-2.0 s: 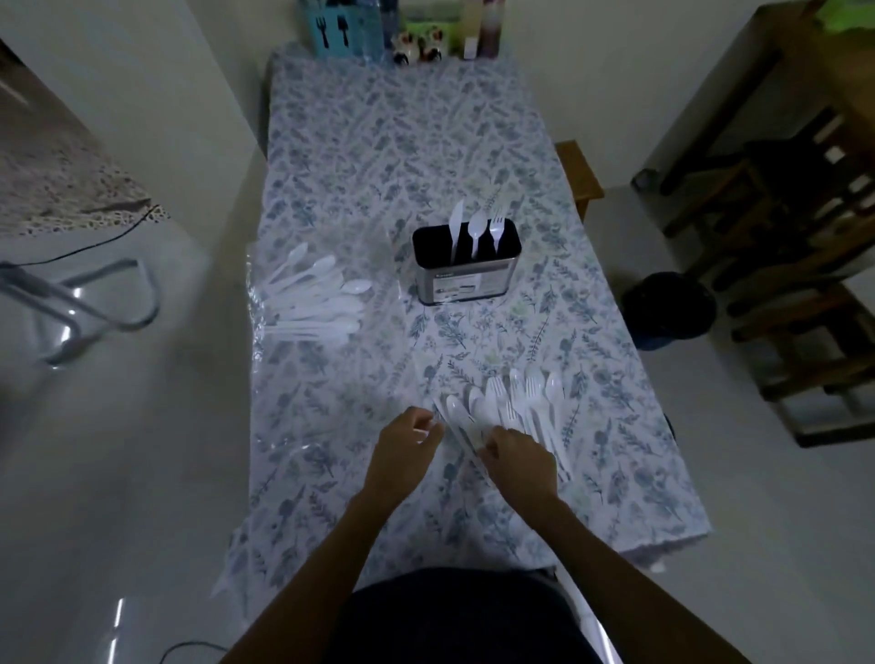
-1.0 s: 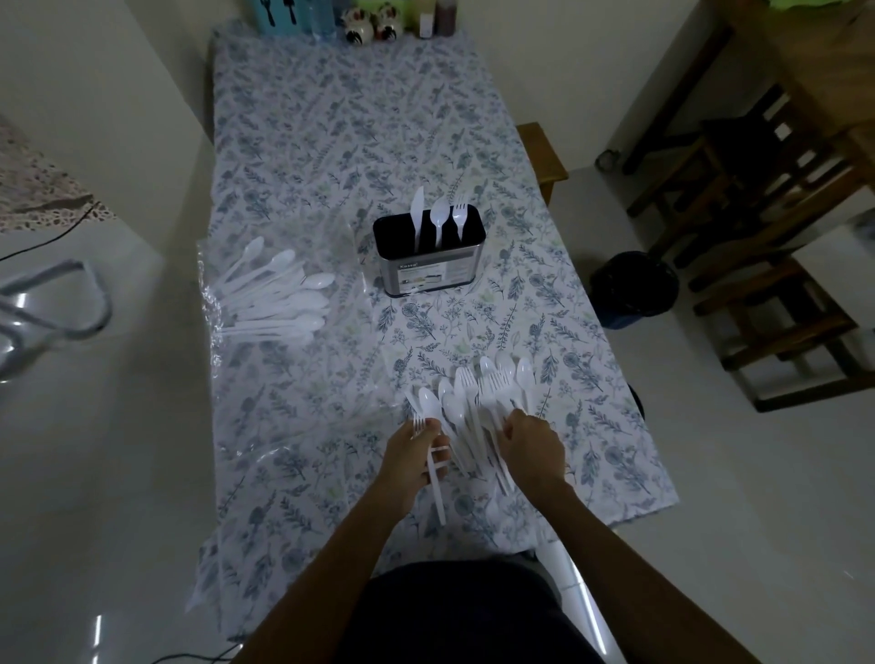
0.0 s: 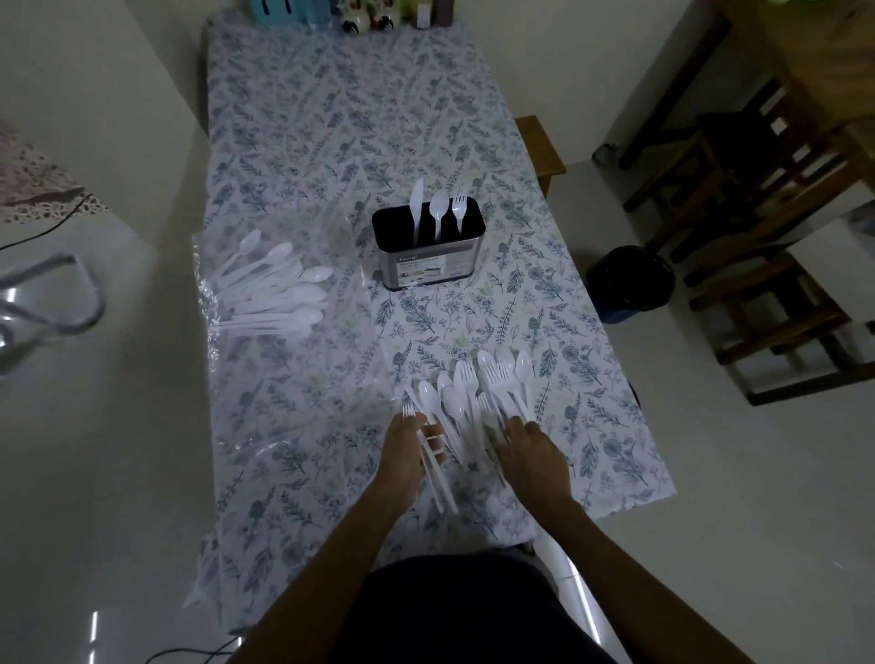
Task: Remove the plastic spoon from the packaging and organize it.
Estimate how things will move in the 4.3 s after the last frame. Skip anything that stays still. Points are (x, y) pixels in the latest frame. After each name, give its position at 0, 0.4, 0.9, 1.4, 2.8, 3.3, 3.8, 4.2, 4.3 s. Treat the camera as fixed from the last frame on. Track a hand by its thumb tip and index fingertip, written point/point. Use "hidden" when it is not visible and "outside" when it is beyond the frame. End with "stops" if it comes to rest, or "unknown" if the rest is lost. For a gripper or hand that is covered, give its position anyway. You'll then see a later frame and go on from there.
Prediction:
bunch of white plastic forks: (429, 459) (433, 466) (434, 465) (427, 468) (436, 469) (423, 465) (389, 469) (415, 459) (422, 467)
left hand: (423, 426)/(427, 426) (437, 425)/(435, 428) (432, 416)/(443, 430) (426, 410)/(440, 426) (438, 408)/(435, 426) (428, 408)/(431, 424) (395, 420)/(393, 427) (435, 462)/(432, 456) (448, 477)/(445, 456)
right hand: (500, 442)/(512, 428) (518, 449)/(521, 449) (449, 470)/(454, 468) (481, 425)/(487, 416) (517, 407)/(519, 408) (465, 436)/(473, 438) (445, 452)/(451, 436) (424, 438)/(423, 432) (428, 453)/(426, 449)

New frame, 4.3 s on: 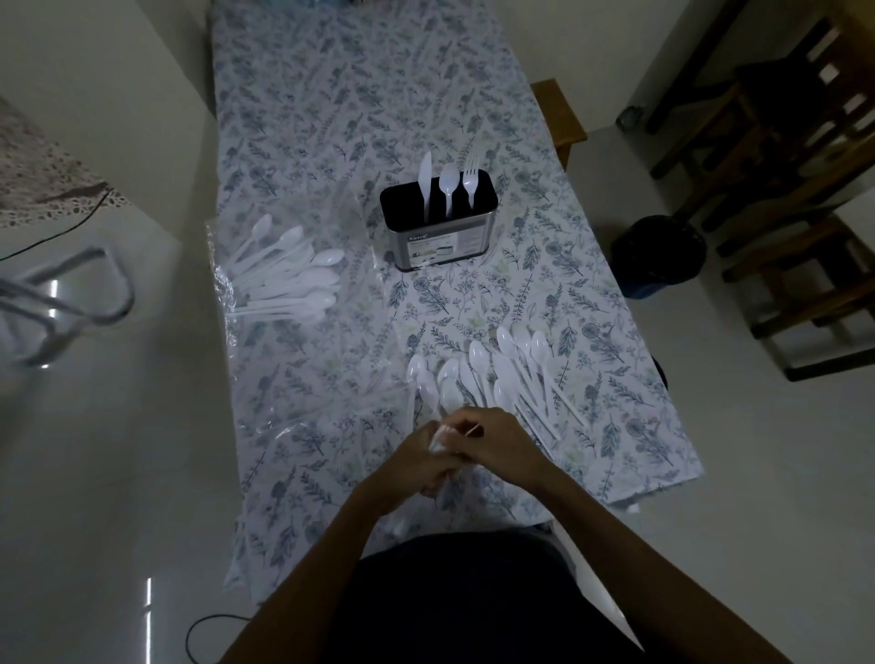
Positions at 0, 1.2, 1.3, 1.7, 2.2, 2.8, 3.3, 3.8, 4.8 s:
bunch of white plastic forks: (435, 449) (494, 148) (492, 128) (482, 165) (475, 183) stops
bunch of white plastic spoons: (495, 378) (495, 378) (495, 378) (495, 378) (495, 378) (495, 378) (495, 378) (406, 428) (399, 442)
left hand: (463, 458)/(461, 438) (494, 171)/(486, 172) (494, 136)/(480, 126) (475, 179)/(464, 180) (475, 212)/(457, 203) (408, 416)/(406, 416) (424, 411)/(421, 414) (401, 425)/(407, 417) (400, 412)/(410, 422)
right hand: (442, 435)/(440, 431) (501, 140)/(505, 136) (498, 115)/(504, 108) (480, 163)/(488, 141) (479, 187)/(505, 148) (454, 420)/(467, 420) (444, 448)/(451, 450) (455, 438)/(467, 436) (448, 442)/(450, 449)

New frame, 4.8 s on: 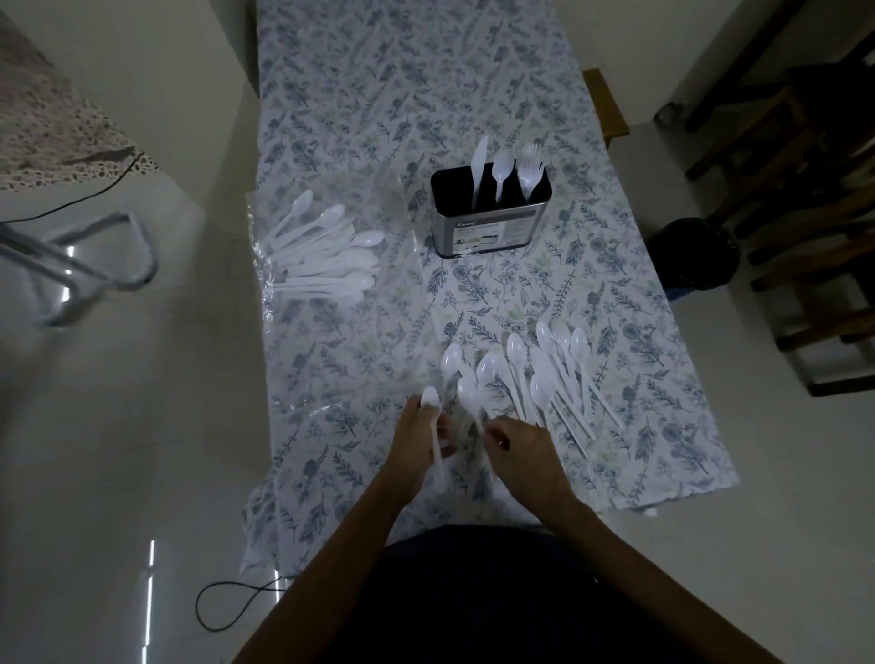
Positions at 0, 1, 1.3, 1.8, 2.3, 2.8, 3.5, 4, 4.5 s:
bunch of white plastic spoons: (435, 430) (412, 427) (400, 426) (441, 428) (452, 423) (463, 433) (464, 438) (481, 424) (477, 433)
left hand: (438, 400)/(447, 411) (399, 399)/(411, 404) (396, 389)/(407, 400) (441, 389)/(446, 397) (471, 374)/(462, 387) (471, 400)/(471, 400) (473, 395)/(477, 397) (500, 380)/(486, 384) (469, 389)/(479, 400)
right hand: (486, 433)/(487, 441) (433, 416)/(452, 413) (446, 405)/(466, 394) (510, 396)/(524, 397) (499, 424)/(506, 423) (547, 420)/(562, 422) (559, 383)/(567, 379) (510, 437)/(517, 436) (577, 379)/(593, 377)

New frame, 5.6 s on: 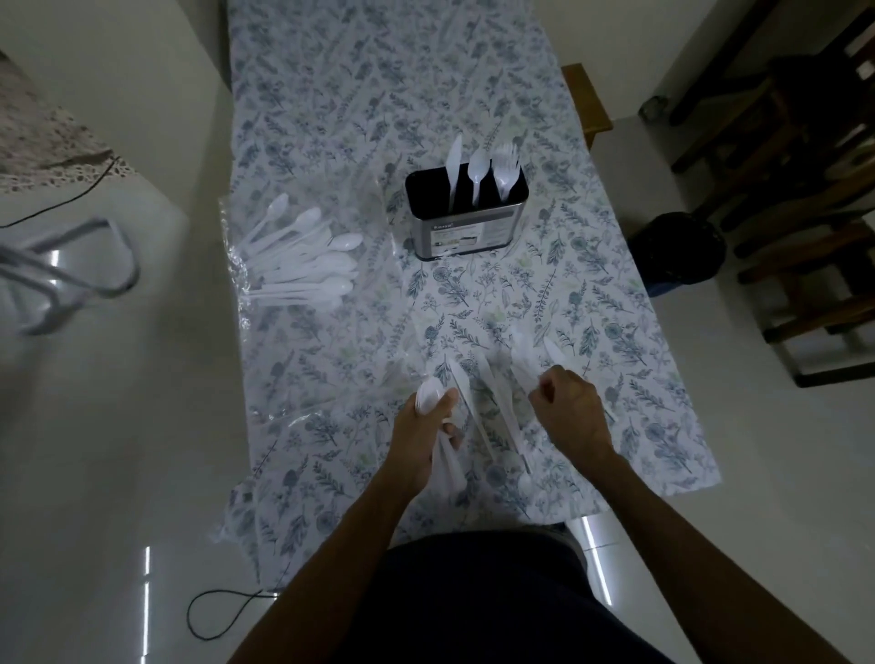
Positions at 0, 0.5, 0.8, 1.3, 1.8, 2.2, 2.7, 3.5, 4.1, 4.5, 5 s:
bunch of white plastic spoons: (442, 435) (440, 423) (450, 408) (465, 407) (502, 128) (479, 170) stops
bunch of white plastic knives: (503, 400) (503, 400) (503, 400) (503, 400) (503, 400) (503, 400) (503, 400) (433, 448) (445, 455) (432, 462) (445, 468)
left hand: (456, 393)/(450, 390) (466, 392)/(451, 395) (483, 403)/(464, 388) (496, 435)/(468, 379) (470, 184)/(454, 158) (482, 259)/(458, 205) (464, 312)/(452, 280) (442, 414)/(445, 407) (447, 406)/(455, 406) (447, 411)/(447, 400) (452, 413)/(438, 375)
right hand: (540, 390)/(545, 394) (469, 420)/(475, 423) (468, 389)/(463, 366) (463, 412)/(461, 396) (520, 71)/(528, 73) (490, 144)/(485, 143) (506, 206)/(523, 177) (491, 415)/(507, 409) (516, 423)/(522, 427) (506, 428)/(513, 418) (460, 449)/(455, 437)

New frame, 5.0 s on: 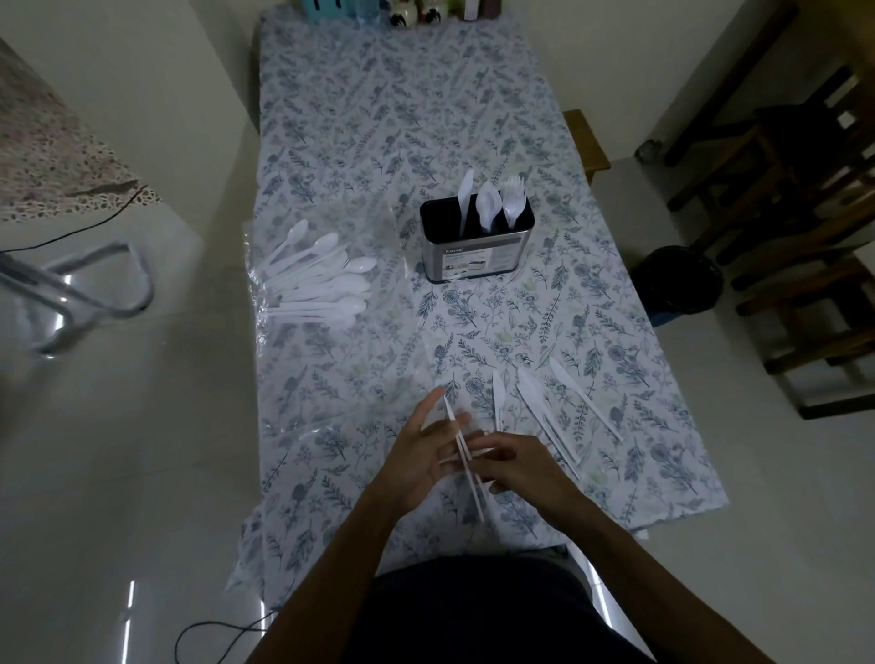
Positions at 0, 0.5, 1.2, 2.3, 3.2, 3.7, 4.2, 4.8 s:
right hand: (469, 461)/(464, 448) (493, 435)/(512, 422) (483, 463)/(471, 447) (493, 453)/(477, 436) (537, 432)/(546, 425) (506, 453)/(496, 440) (482, 462)/(468, 453) (502, 452)/(493, 432)

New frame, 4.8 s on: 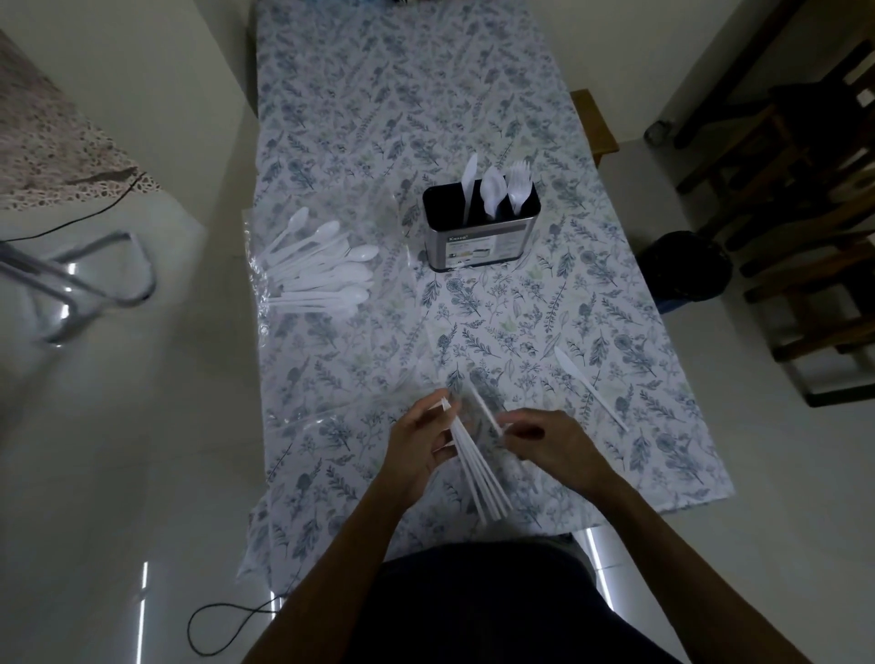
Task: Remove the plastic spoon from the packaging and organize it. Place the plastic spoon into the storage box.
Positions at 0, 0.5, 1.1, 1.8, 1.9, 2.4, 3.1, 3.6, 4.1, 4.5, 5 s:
clear plastic bag of white cutlery: (328, 293) (328, 293) (328, 293) (328, 293) (328, 293) (328, 293) (328, 293) (328, 293) (325, 294) (349, 355) (433, 398)
bunch of white plastic knives: (473, 459) (506, 454) (554, 434) (579, 410) (579, 407) (553, 320) (461, 149) (458, 155) (468, 186) stops
left hand: (454, 413)/(452, 396) (482, 406)/(479, 388) (530, 393)/(524, 380) (557, 371)/(544, 356) (561, 366)/(552, 352) (569, 293)/(570, 276) (469, 104)/(463, 86) (471, 142)/(456, 120) (393, 324)/(351, 316) (468, 429)/(436, 418) (584, 400)/(547, 376)
right hand: (506, 443)/(497, 423) (518, 446)/(507, 427) (597, 403)/(602, 399) (617, 403)/(607, 390) (615, 405)/(604, 392) (558, 332)/(554, 329) (460, 149)/(475, 155) (464, 190)/(480, 124) (426, 332)/(422, 273) (487, 387)/(488, 364) (579, 343)/(592, 335)

